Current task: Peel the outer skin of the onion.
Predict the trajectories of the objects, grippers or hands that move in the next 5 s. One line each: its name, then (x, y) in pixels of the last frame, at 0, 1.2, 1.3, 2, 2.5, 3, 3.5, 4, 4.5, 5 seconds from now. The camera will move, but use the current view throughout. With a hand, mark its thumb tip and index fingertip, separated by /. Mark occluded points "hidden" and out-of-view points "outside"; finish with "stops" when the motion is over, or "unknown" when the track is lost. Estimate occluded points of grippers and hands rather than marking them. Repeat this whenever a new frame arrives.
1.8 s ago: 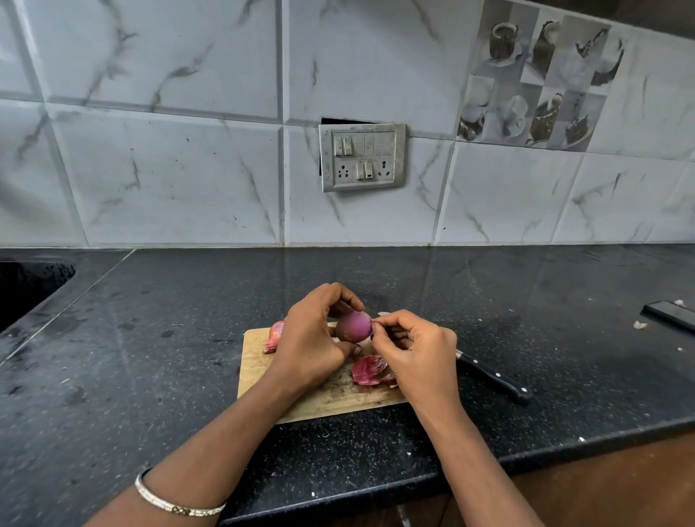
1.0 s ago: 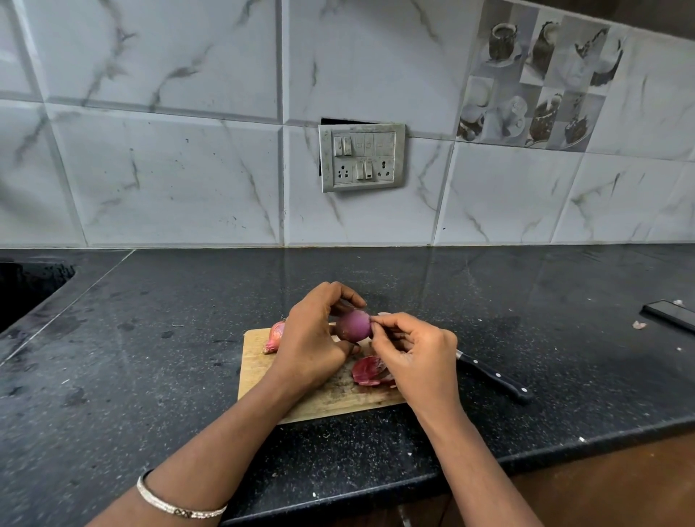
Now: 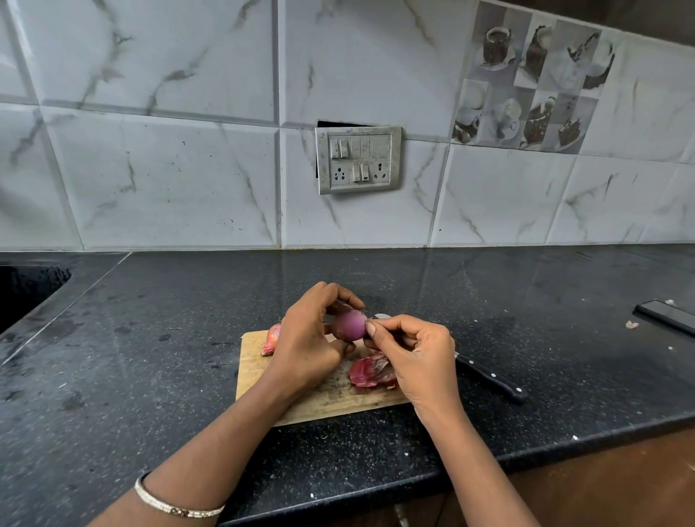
left hand: (356, 343)/(358, 308) (359, 353)/(364, 312) (363, 353)/(365, 310) (369, 353)/(363, 315) (374, 353)/(362, 315) (373, 354)/(361, 314) (374, 356)/(358, 312) (375, 355)/(354, 311) (373, 350)/(357, 311) (368, 352)/(358, 313)
right hand: (371, 326)/(368, 325) (380, 332)/(378, 328) (383, 331)/(380, 328) (376, 332)/(374, 315) (377, 333)/(375, 314) (382, 335)/(377, 316) (382, 335)/(377, 316) (382, 335)/(377, 327) (387, 331)/(381, 317) (377, 331)/(376, 317)

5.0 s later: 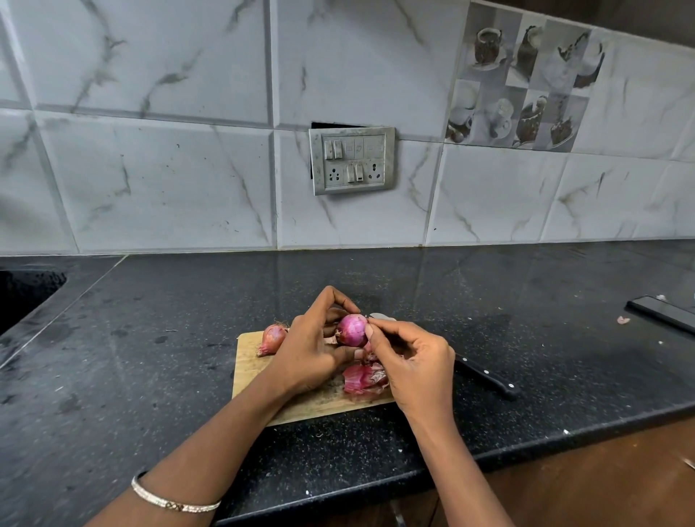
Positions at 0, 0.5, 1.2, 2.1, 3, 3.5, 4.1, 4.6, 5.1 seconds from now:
right hand: (371, 330)/(369, 317) (377, 333)/(369, 324) (377, 334)/(374, 330) (373, 330)/(370, 319) (386, 324)/(383, 326) (370, 312)/(368, 310) (376, 324)/(371, 317) (371, 323)/(371, 323) (389, 321)/(384, 316)

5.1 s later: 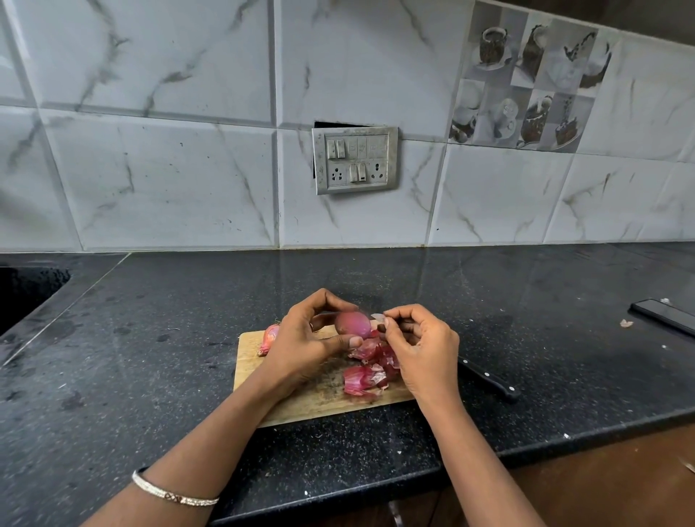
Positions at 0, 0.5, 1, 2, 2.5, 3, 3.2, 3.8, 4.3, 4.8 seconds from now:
right hand: (390, 322)/(385, 318) (370, 326)/(368, 318) (380, 325)/(375, 317) (380, 313)/(372, 310) (371, 325)/(366, 314) (372, 332)/(369, 325) (374, 330)/(373, 326) (372, 326)/(368, 317) (367, 323)/(366, 321) (363, 327)/(364, 322)

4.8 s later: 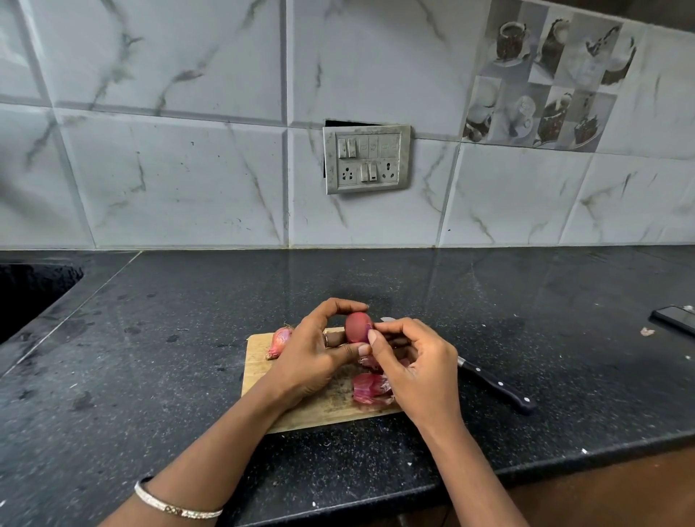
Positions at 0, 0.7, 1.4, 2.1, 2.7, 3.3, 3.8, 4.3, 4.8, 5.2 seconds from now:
right hand: (374, 333)/(374, 328) (379, 336)/(377, 333) (398, 333)/(393, 322) (378, 335)/(377, 331) (399, 334)/(401, 335) (383, 332)/(381, 324) (394, 333)/(388, 326) (380, 331)/(378, 320) (381, 332)/(378, 321) (384, 334)/(385, 329)

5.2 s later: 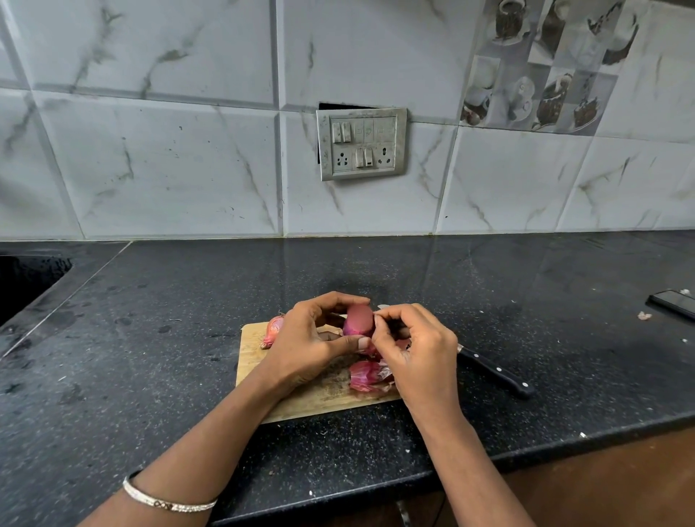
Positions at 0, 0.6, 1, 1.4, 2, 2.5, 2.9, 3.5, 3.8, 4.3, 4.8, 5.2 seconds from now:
right hand: (380, 322)/(381, 316) (400, 327)/(398, 316) (385, 327)/(380, 319) (381, 318)/(381, 306) (376, 318)/(372, 309) (382, 323)/(381, 319) (399, 321)/(398, 317) (370, 317)/(373, 307) (374, 319)/(373, 312) (380, 320)/(378, 320) (407, 327)/(403, 315) (370, 315)/(373, 308)

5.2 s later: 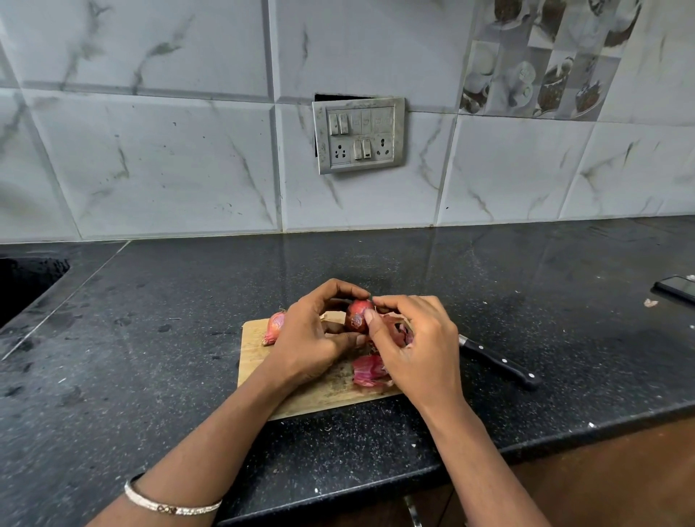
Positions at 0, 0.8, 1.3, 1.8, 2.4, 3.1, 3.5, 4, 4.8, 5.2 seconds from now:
left hand: (364, 337)/(365, 298) (365, 335)/(363, 297) (364, 336)/(362, 299) (367, 340)/(365, 301) (369, 341)/(365, 300) (362, 333)/(368, 295) (363, 327)/(362, 290) (374, 329)/(360, 298) (367, 315)/(360, 289) (363, 309)/(359, 289)
right hand: (372, 309)/(375, 302) (395, 301)/(385, 301) (374, 310)/(373, 306) (380, 318)/(378, 312) (379, 319)/(380, 314) (402, 312)/(402, 310) (385, 307)/(382, 302) (386, 310)/(382, 307) (371, 320)/(377, 302) (368, 324)/(370, 295)

